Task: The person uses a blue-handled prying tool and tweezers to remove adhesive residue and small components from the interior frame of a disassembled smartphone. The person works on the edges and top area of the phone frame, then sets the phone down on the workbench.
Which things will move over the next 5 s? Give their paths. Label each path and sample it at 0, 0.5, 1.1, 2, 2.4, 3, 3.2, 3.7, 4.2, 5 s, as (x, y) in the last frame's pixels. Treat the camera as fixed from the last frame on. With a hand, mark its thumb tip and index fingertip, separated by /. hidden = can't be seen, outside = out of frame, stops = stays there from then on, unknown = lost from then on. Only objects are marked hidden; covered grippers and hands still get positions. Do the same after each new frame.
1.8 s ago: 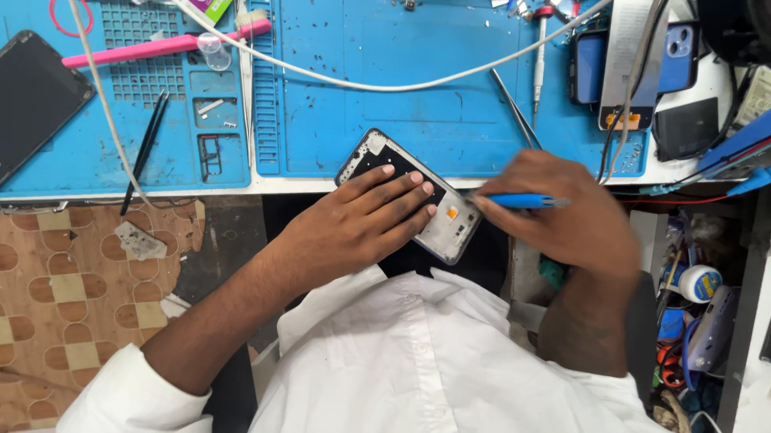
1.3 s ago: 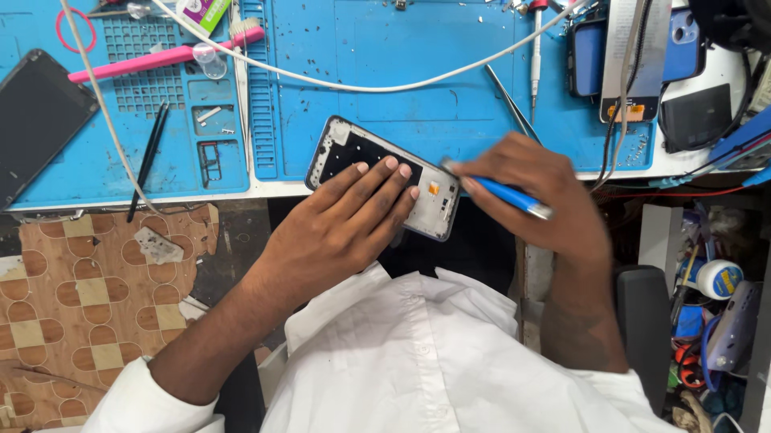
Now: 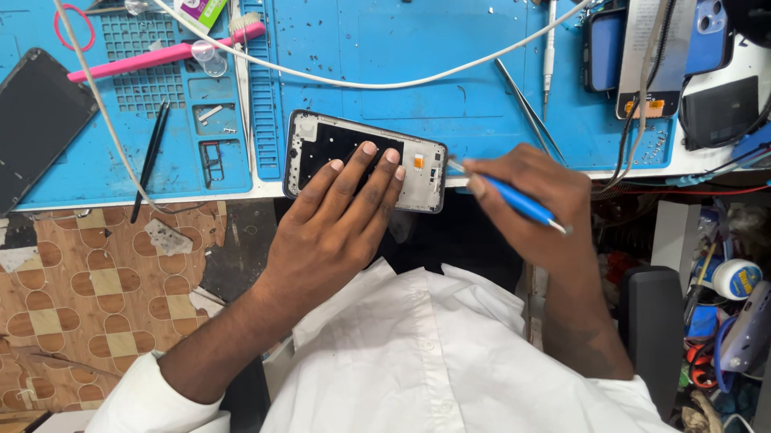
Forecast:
disassembled smartphone frame: (365, 161) (367, 161) (399, 193) (410, 221) (425, 217) (442, 295) (426, 314) (386, 246) (385, 233) (384, 230)
blue-handled prying tool: (511, 196) (508, 225) (589, 185) (550, 232) (546, 206) (519, 268) (487, 266) (532, 183) (486, 187) (468, 246)
left hand: (378, 205)/(395, 171) (378, 207)/(397, 171) (402, 230)/(424, 203) (407, 260)/(436, 246) (423, 254)/(450, 225) (448, 320)/(431, 238) (449, 310)/(427, 305) (384, 200)/(401, 225) (380, 186)/(390, 223) (382, 185)/(381, 225)
right hand: (471, 187)/(468, 174) (471, 219)/(462, 210) (585, 193)/(552, 155) (512, 240)/(488, 208) (503, 217)/(496, 182) (466, 275)/(452, 249) (438, 273)/(425, 251) (490, 177)/(494, 151) (448, 181)/(448, 166) (434, 238)/(435, 231)

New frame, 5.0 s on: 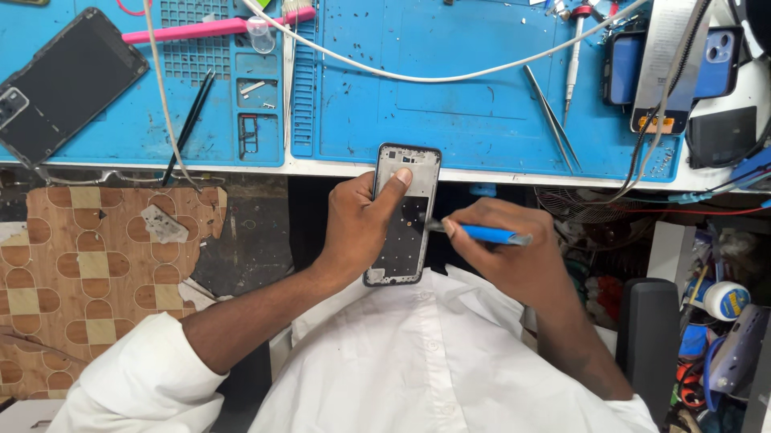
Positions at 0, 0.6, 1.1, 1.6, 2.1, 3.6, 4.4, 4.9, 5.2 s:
disassembled smartphone frame: (402, 215) (404, 219) (426, 304) (380, 202) (379, 197) (415, 228) (438, 221) (440, 218) (442, 201)
blue-handled prying tool: (482, 232) (485, 246) (613, 246) (566, 249) (503, 256) (484, 273) (523, 211) (602, 98) (573, 113)
left hand: (405, 172)/(399, 212) (401, 175)/(399, 216) (404, 249)/(437, 246) (359, 150)/(388, 175) (356, 151)/(386, 181) (394, 194)/(426, 203) (389, 160)/(471, 178) (398, 170)/(462, 174) (398, 173)/(465, 173)
right hand: (451, 223)/(452, 217) (451, 229)/(452, 220) (606, 227)/(579, 222) (566, 228)/(542, 215) (495, 243)/(473, 227) (448, 263)/(445, 242) (476, 203)/(504, 172) (578, 110)/(610, 127) (492, 195)/(518, 147)

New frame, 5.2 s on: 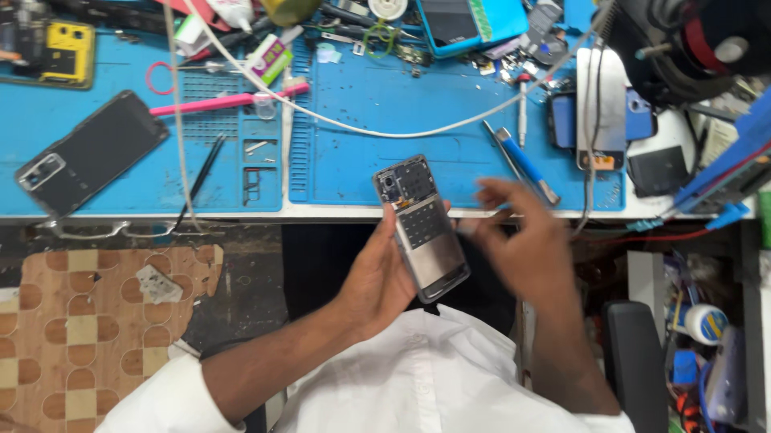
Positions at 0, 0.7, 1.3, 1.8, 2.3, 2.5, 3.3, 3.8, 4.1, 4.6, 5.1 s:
disassembled smartphone frame: (422, 229) (466, 179) (425, 180) (432, 179) (435, 171) (431, 168) (437, 170) (437, 170) (437, 170) (428, 172) (425, 173)
silver screwdriver with red cap: (523, 115) (523, 115) (523, 115) (521, 108) (553, 115) (572, 139) (569, 145) (565, 119) (534, 127) (540, 124) (540, 124)
white cable: (404, 135) (404, 135) (421, 64) (423, 103) stops
left hand: (383, 206)/(440, 206) (350, 162)/(346, 128) (268, 74)/(271, 62) (396, 186)/(383, 116) (414, 205)/(409, 128) (412, 205)/(405, 122) (371, 154)/(390, 133) (361, 150)/(385, 126) (360, 149)/(385, 125) (359, 154)/(381, 123) (365, 153)/(380, 123)
right hand: (464, 223)/(482, 183) (482, 230)/(478, 174) (449, 231)/(425, 192) (512, 121)/(526, 104) (549, 108)/(557, 105) (564, 139)/(570, 134) (545, 149)/(607, 120) (546, 142)/(609, 102) (532, 134)/(538, 115) (446, 211)/(454, 150) (448, 206)/(452, 154)

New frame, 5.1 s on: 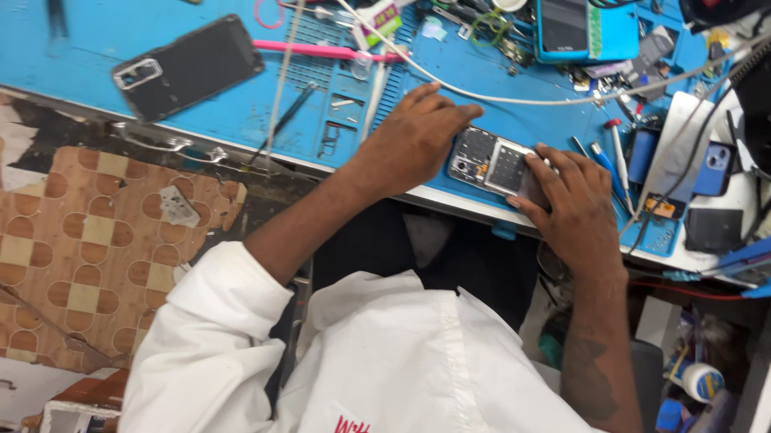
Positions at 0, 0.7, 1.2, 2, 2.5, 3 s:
disassembled smartphone frame: (500, 166) (526, 150) (554, 149) (543, 178) (529, 216) (529, 192)
pink toothbrush: (328, 52) (328, 52) (358, 50) (383, 32) stops
left hand: (450, 132)/(477, 107) (448, 140)/(477, 104) (376, 79)/(380, 41) (420, 90)/(429, 74) (495, 185)/(495, 173) (473, 171)/(485, 148)
right hand: (509, 203)/(531, 155) (538, 162)/(549, 147) (563, 167)/(577, 154) (572, 178)/(541, 166) (554, 212)/(532, 215) (550, 243)/(542, 185)

